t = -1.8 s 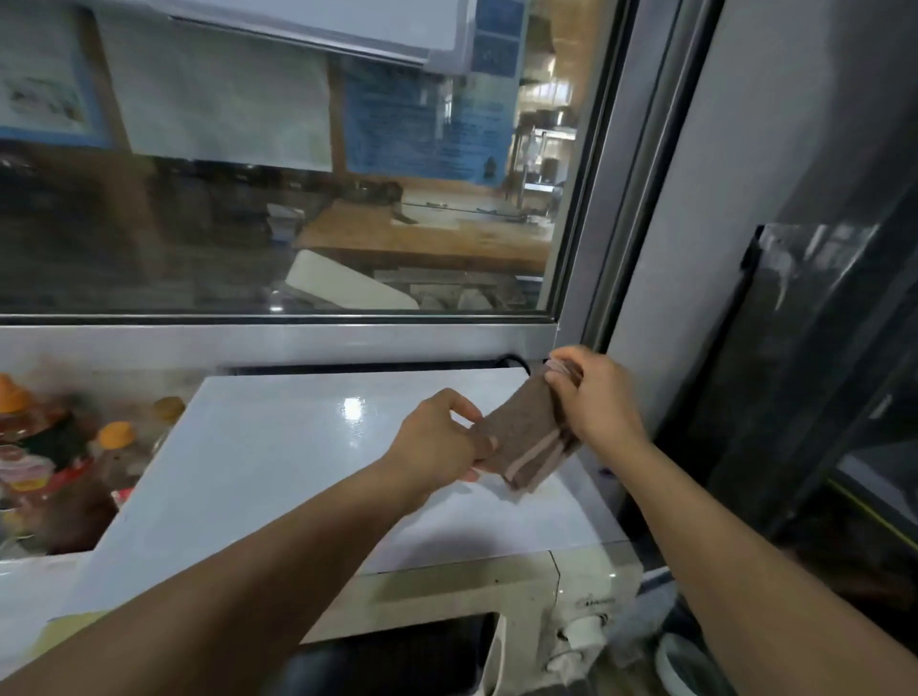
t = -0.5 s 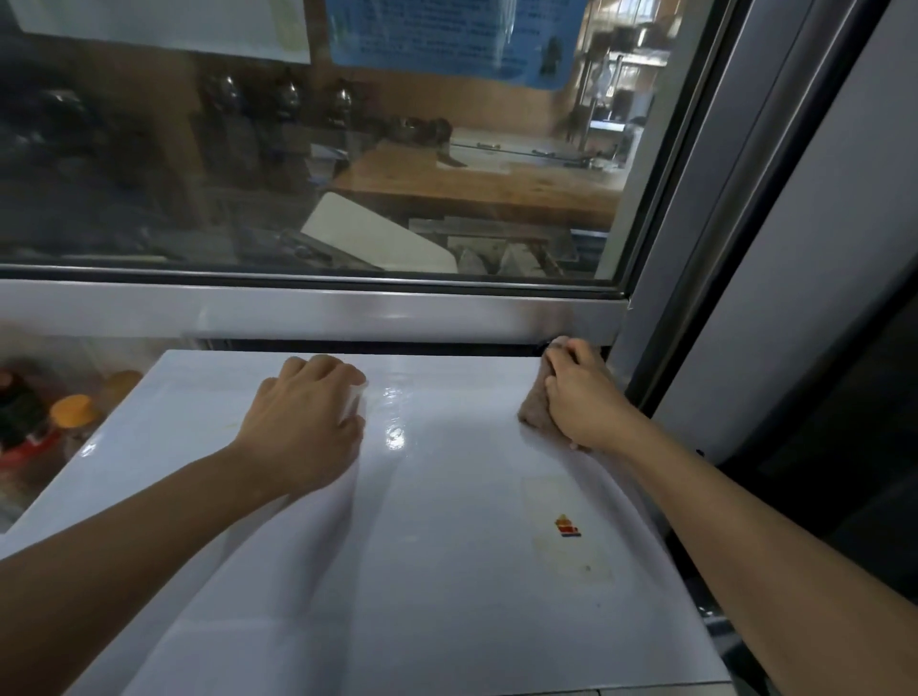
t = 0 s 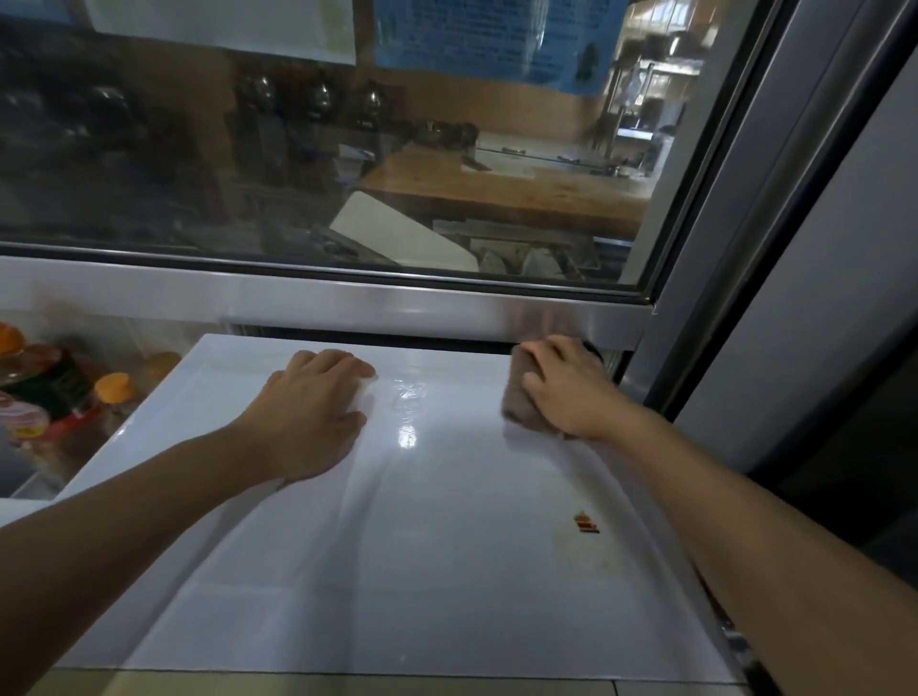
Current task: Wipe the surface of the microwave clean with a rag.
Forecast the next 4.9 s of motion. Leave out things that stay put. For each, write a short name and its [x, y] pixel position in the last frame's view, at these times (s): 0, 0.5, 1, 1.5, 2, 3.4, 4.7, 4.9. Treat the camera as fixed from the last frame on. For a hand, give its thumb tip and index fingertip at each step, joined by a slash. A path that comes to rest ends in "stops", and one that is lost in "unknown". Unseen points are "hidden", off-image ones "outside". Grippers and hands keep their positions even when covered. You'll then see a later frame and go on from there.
brown cleaning rag: [528, 390] [295, 386] [408, 386] [346, 385] [216, 388] [245, 466] [570, 430] [620, 565]
left hand: [366, 408]/[375, 367] [199, 418]/[212, 380] [156, 441]/[179, 400] [128, 460]/[135, 403] [98, 480]/[98, 420] [69, 520]/[103, 447] [357, 549]/[366, 503] [357, 552]/[366, 506]
right hand: [526, 371]/[523, 346] [290, 368]/[301, 338] [409, 360]/[413, 335] [344, 363]/[348, 329] [210, 357]/[191, 334] [216, 454]/[215, 415] [575, 414]/[553, 379] [625, 585]/[592, 503]

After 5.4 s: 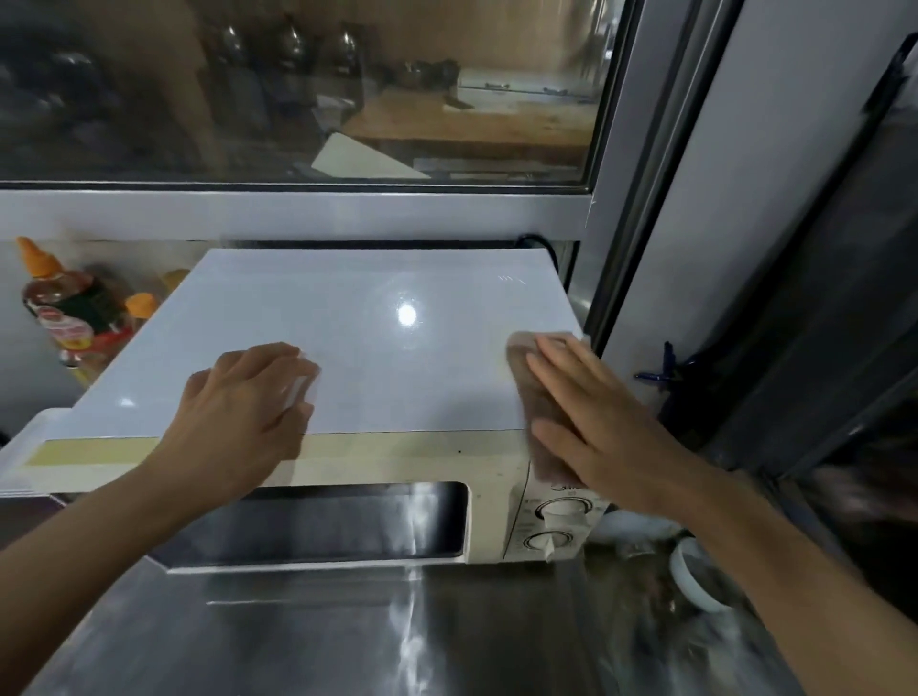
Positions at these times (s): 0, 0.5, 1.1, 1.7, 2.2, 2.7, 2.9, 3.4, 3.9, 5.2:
brown cleaning rag: [541, 397] [329, 419] [181, 413] [106, 414] [54, 424] [181, 298] [134, 354] [189, 324] [128, 434] [592, 448]
left hand: [299, 398]/[306, 366] [245, 402]/[267, 369] [128, 423]/[151, 379] [80, 425]/[91, 379] [22, 408]/[33, 362] outside outside/[5, 366] [4, 430]/[22, 379] [14, 444]/[27, 386] [286, 495]/[311, 434]
right hand: [528, 421]/[526, 341] [309, 488]/[318, 372] [142, 483]/[175, 362] [68, 485]/[96, 361] [12, 482]/[27, 418] [140, 292]/[166, 293] [96, 341]/[117, 335] [167, 326]/[188, 289] [126, 478]/[131, 407] [580, 456]/[600, 391]

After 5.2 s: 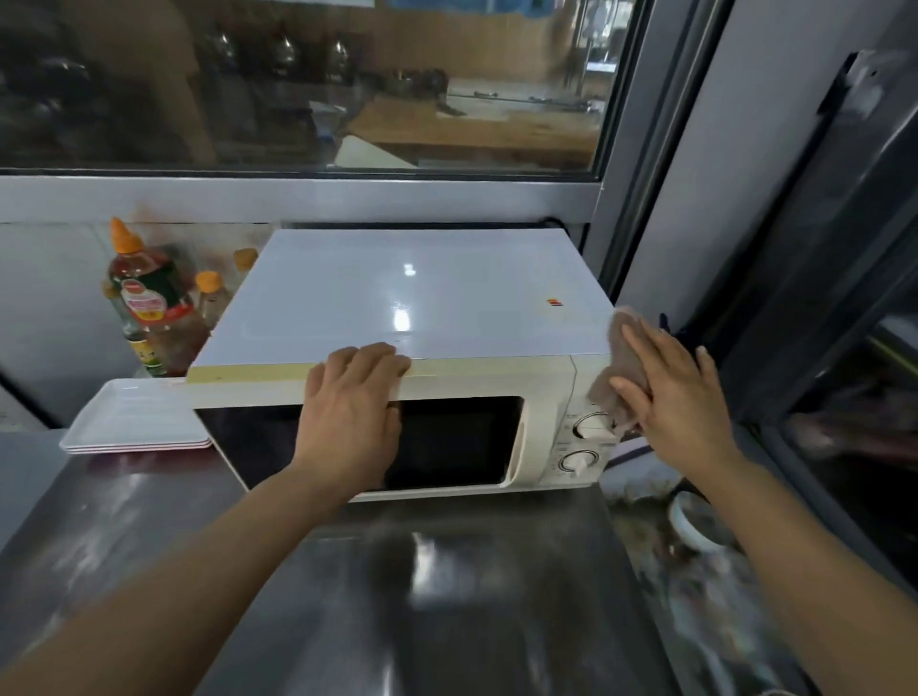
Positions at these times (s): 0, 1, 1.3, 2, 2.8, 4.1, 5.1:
brown cleaning rag: [621, 370] [632, 400] [641, 400] [543, 426] [535, 466] [546, 429] [629, 436]
left hand: [390, 406]/[405, 360] [444, 439]/[460, 370] [441, 439]/[461, 369] [437, 436]/[462, 368] [436, 432]/[461, 366] [449, 433]/[461, 373] [478, 421]/[507, 365]
right hand: [613, 375]/[625, 327] [627, 398]/[646, 354] [639, 397]/[671, 371] [519, 427]/[546, 424] [508, 467]/[533, 473] [536, 431]/[553, 412] [633, 412]/[654, 420]

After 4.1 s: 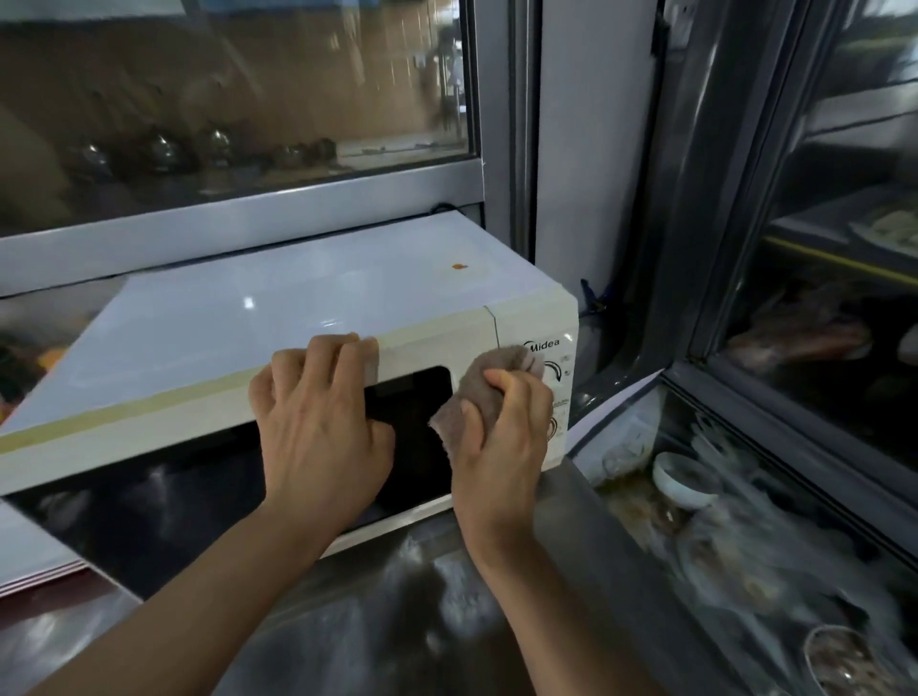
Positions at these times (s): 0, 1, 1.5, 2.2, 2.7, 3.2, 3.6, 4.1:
brown cleaning rag: [480, 393] [578, 383] [559, 382] [578, 396] [532, 424] [583, 400] [568, 416] [575, 368]
left hand: [367, 429]/[365, 356] [402, 409]/[418, 335] [403, 409]/[418, 334] [403, 406]/[414, 334] [408, 401]/[415, 336] [405, 404]/[416, 339] [404, 403]/[416, 337] [407, 394]/[415, 336]
right hand: [471, 399]/[483, 372] [574, 357]/[596, 356] [555, 362]/[578, 361] [586, 380]/[598, 382] [516, 426]/[522, 411] [583, 393]/[589, 386] [563, 408]/[572, 400] [567, 350]/[589, 353]

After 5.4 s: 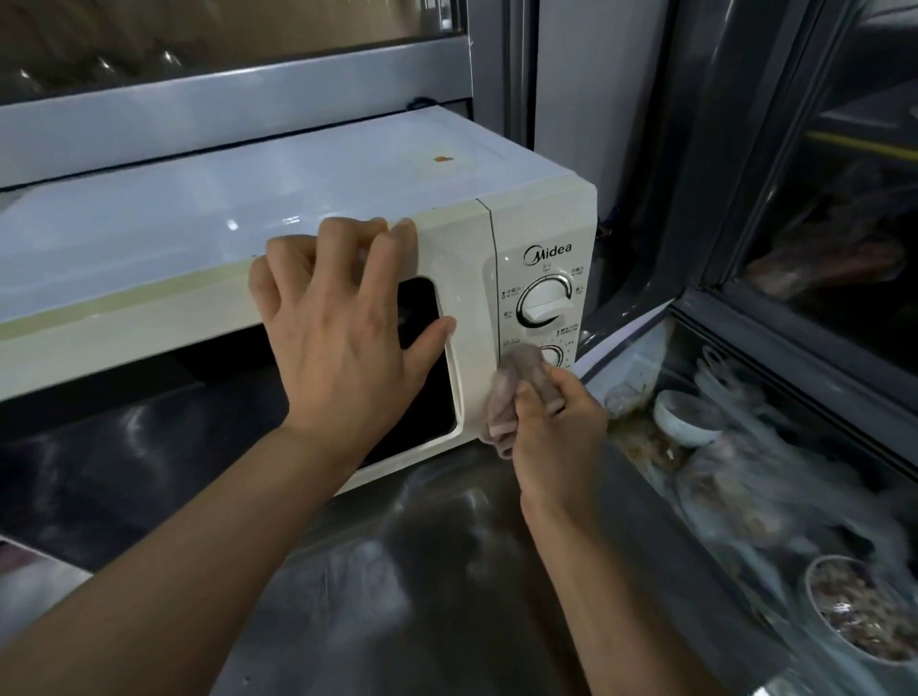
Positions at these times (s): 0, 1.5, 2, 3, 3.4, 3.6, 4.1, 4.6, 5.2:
brown cleaning rag: [516, 393] [571, 398] [519, 423] [450, 266] [475, 337] [480, 377] [468, 387] [478, 450] [481, 443]
left hand: [444, 317]/[389, 239] [444, 314]/[386, 239] [445, 318]/[392, 241] [291, 357]/[291, 258] [303, 357]/[293, 258] [305, 357]/[292, 256] [299, 361]/[291, 260] [285, 363]/[289, 264] [274, 370]/[284, 253]
right hand: [527, 379]/[521, 361] [573, 402]/[579, 381] [530, 428]/[529, 408] [433, 272]/[469, 244] [445, 356]/[484, 333] [452, 389]/[487, 372] [454, 378]/[491, 374] [480, 437]/[496, 427] [498, 434]/[506, 422]

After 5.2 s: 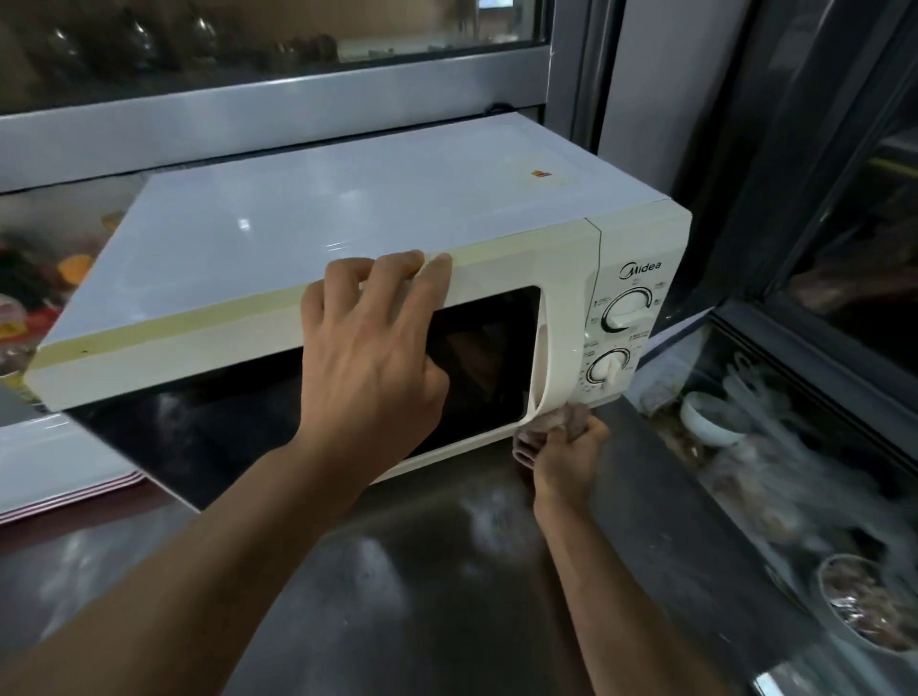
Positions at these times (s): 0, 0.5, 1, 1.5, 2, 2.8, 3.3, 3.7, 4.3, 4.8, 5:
brown cleaning rag: [545, 432] [582, 416] [507, 440] [399, 484] [425, 470] [209, 561] [44, 375] [108, 432] [235, 516] [131, 432] [219, 518]
left hand: [408, 361]/[425, 260] [284, 373]/[291, 292] [172, 417]/[175, 326] [116, 425]/[122, 338] [72, 430]/[98, 354] outside/[48, 347] outside outside outside/[68, 333] outside/[54, 332] outside/[56, 334]
right hand: [562, 426]/[570, 415] [588, 422]/[604, 406] [513, 440]/[511, 432] [416, 469]/[419, 466] [429, 466]/[419, 449] [224, 552]/[206, 547] [22, 406]/[29, 376] [86, 443]/[105, 439] [200, 531]/[231, 520] [94, 434]/[137, 441] [172, 520]/[224, 515]

